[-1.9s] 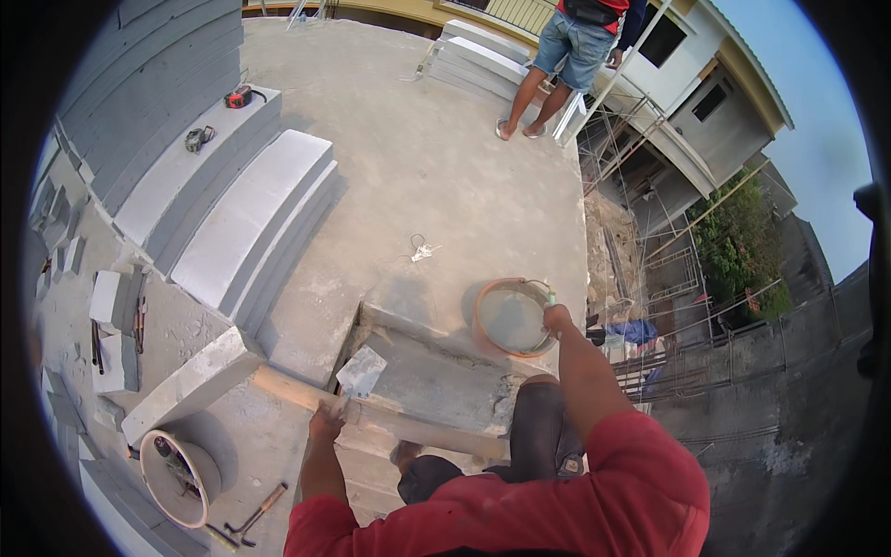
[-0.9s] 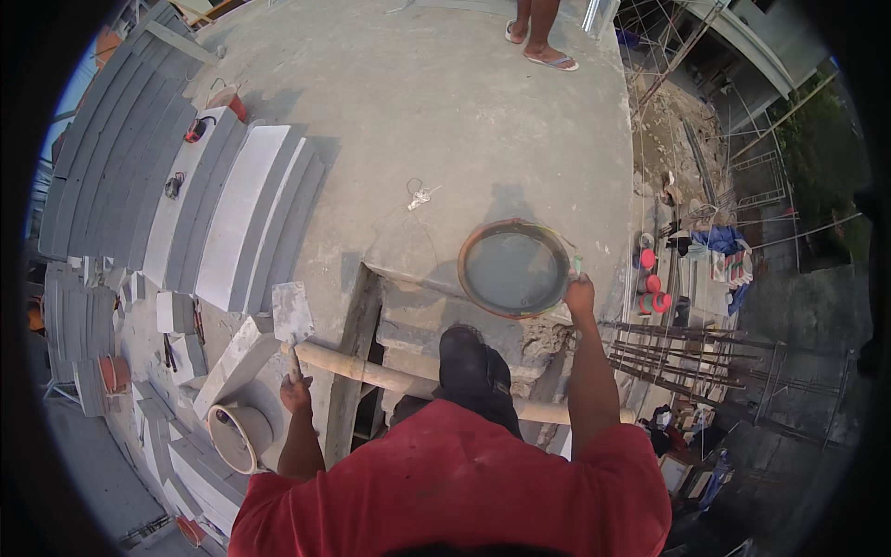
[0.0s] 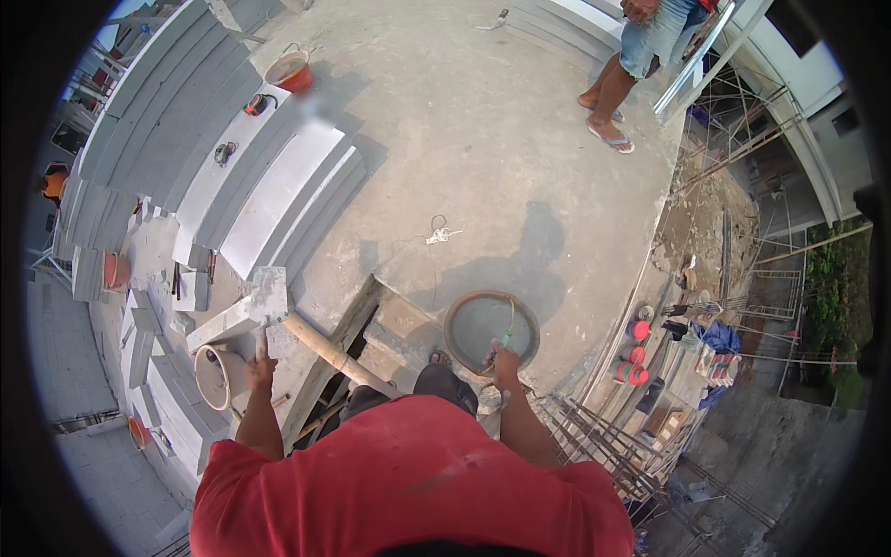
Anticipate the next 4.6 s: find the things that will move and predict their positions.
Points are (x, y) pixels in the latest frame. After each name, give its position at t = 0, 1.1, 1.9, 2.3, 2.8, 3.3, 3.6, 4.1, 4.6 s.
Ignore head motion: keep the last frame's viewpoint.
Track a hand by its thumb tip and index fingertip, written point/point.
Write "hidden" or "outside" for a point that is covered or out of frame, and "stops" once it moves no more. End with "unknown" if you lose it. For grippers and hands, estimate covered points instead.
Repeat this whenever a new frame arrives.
orange bucket of wet mortar: (490, 331) (481, 235) (545, 104) (590, 123) (619, 41) hidden hidden hidden hidden
square trowel with wooden handle: (267, 306) (283, 159) (253, 114) (292, 165) (340, 15) outside outside outside outside
left hand: (272, 359)/(268, 360) (249, 199)/(243, 197) (223, 162)/(217, 164) (268, 184)/(273, 210) (324, 27)/(322, 40) outside outside outside unknown
right hand: (494, 338)/(494, 347) (533, 283)/(541, 290) (596, 127)/(598, 130) (639, 166)/(636, 176) (481, 63)/(483, 73) outside outside outside outside

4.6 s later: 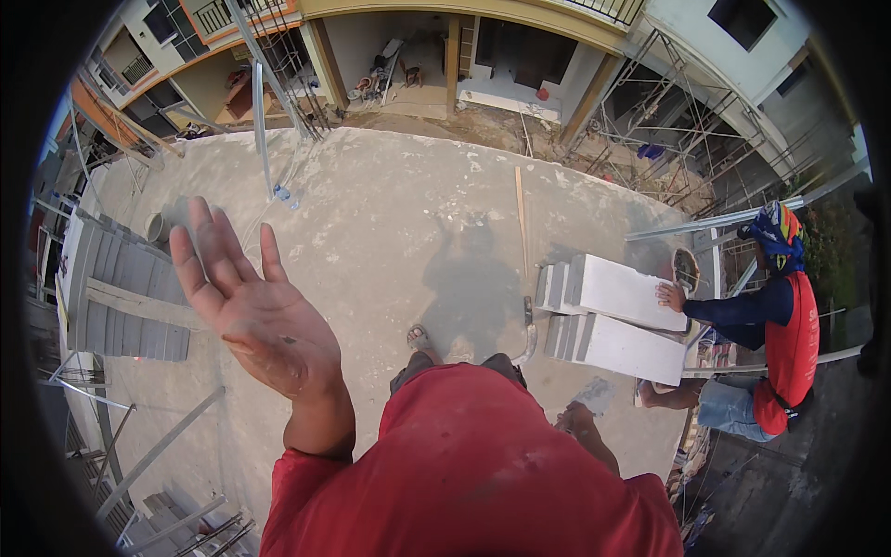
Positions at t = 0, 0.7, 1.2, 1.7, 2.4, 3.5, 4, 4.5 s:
square trowel with wooden handle: (588, 402) (565, 332) (594, 288) (511, 387) (513, 326) (333, 317) (395, 366) (287, 327)
left hand: (235, 350)/(184, 241) outside unknown
right hand: (568, 404)/(565, 406) (553, 333)/(547, 335) (575, 296)/(570, 297) (499, 378)/(494, 376) (493, 319)/(490, 317) (343, 303)/(341, 297) (387, 342)/(384, 344) (305, 319)/(307, 318)

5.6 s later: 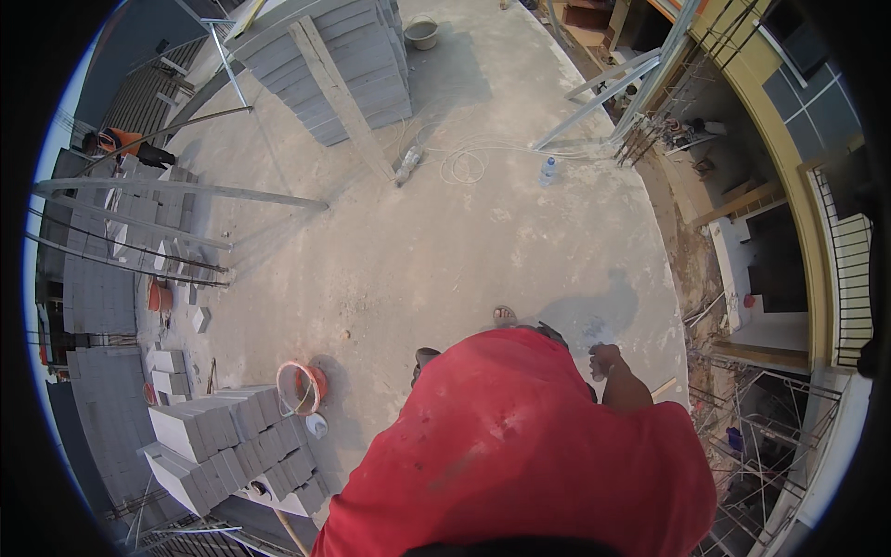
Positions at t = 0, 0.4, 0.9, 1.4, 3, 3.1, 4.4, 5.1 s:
square trowel with wooden handle: (597, 338) (574, 197) outside outside outside outside outside hidden
left hand: (415, 390)/(412, 389) (402, 261)/(401, 274) (510, 50)/(505, 69) outside (466, 102)/(480, 110) (480, 108)/(495, 113) (301, 145)/(285, 179) (347, 330)/(366, 316)
right hand: (590, 348)/(588, 351) (570, 241)/(569, 245) (515, 59)/(515, 68) outside (454, 37)/(456, 41) (452, 37)/(454, 41) (294, 188)/(322, 216) (239, 266)/(248, 269)

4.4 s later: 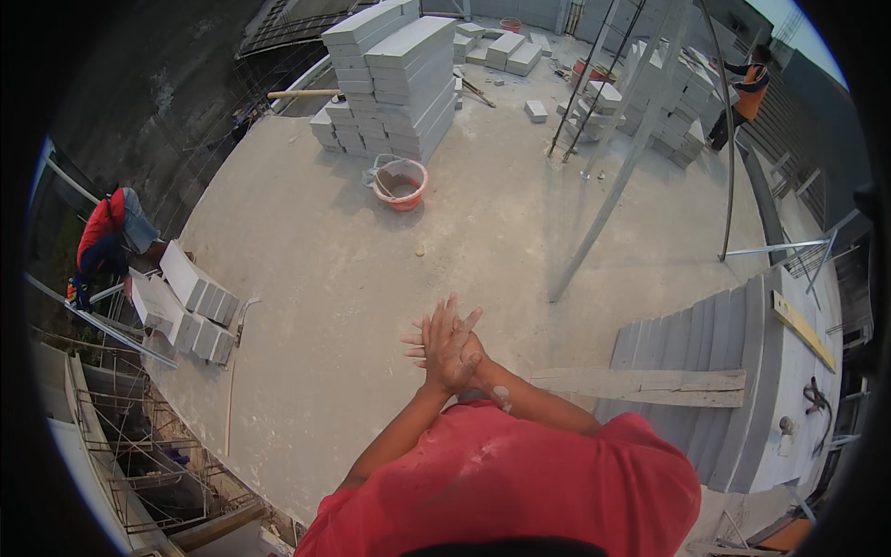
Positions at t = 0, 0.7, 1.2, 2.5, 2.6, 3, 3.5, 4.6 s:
left hand: (485, 349)/(466, 305) (384, 265)/(388, 289) (435, 84)/(432, 98) (496, 34)/(493, 42) (492, 41)/(486, 49) (495, 38)/(491, 45) (552, 33)/(545, 37) (561, 69)/(560, 74)
right hand: (461, 309)/(418, 321) (500, 186)/(497, 194) (574, 204)/(572, 209) (555, 79)/(553, 84) (556, 81)/(553, 85) (578, 45)/(577, 48) (575, 48)/(573, 50) (602, 39)/(603, 44)

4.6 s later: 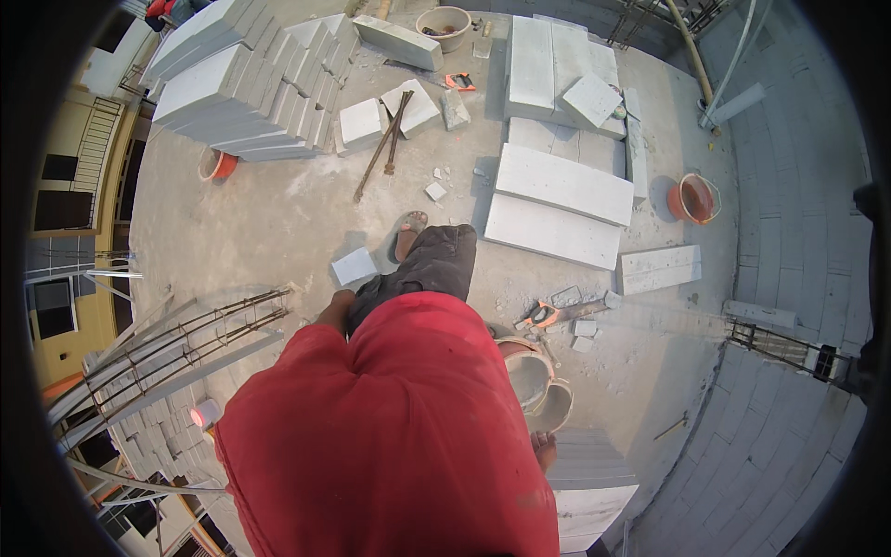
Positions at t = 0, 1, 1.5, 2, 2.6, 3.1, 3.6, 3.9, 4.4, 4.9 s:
hand saw with orange and black handle: (452, 82) (452, 82) (447, 83) (443, 84) (353, 112) (223, 182) (165, 219) (132, 233) (126, 233) (137, 170)
left hand: (358, 306)/(352, 304) (304, 178)/(310, 191) (397, 183)/(402, 198) (401, 165)/(403, 181) (429, 221)/(424, 232) (241, 206)/(259, 199) (162, 221)/(175, 213) (134, 233)/(138, 231) (126, 238)/(126, 237) (134, 216)/(134, 215)
right hand: (554, 434)/(549, 431) (504, 147)/(507, 157) (469, 89)/(477, 90) (466, 90)/(473, 87) (452, 55)/(456, 53) (231, 153)/(235, 147) (169, 215)/(173, 213) (135, 227)/(139, 229) (182, 160)/(186, 162) (179, 145)/(183, 147)

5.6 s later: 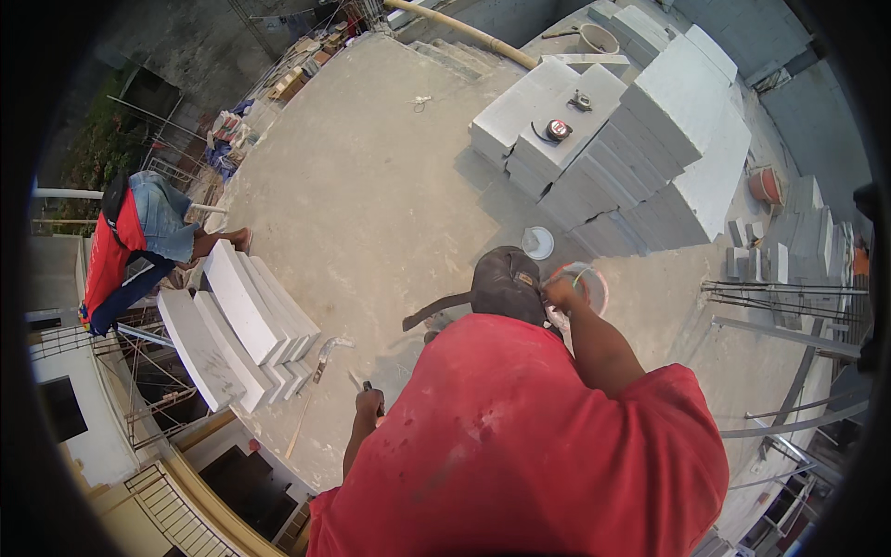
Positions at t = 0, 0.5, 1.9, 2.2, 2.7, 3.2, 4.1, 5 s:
hand saw with orange and black handle: (362, 387) (338, 266) (431, 190) (500, 270) (601, 398) (656, 475) (805, 291) (776, 161)
red and black tape measure: (557, 131) (557, 131) (414, 203) (459, 358) (556, 451) (653, 488) (765, 435) (781, 271)
left hand: (377, 395)/(377, 396) (331, 295)/(328, 294) (423, 178)/(419, 199) (474, 331)/(463, 335) (531, 445)/(555, 431) (642, 486)/(637, 481) (814, 289)/(807, 288) (778, 161)/(775, 154)
right hand: (542, 300)/(543, 294) (515, 215)/(523, 210) (413, 208)/(438, 201) (445, 355)/(483, 344) (538, 447)/(565, 446) (641, 482)/(646, 484) (723, 418)/(715, 423) (778, 275)/(774, 270)

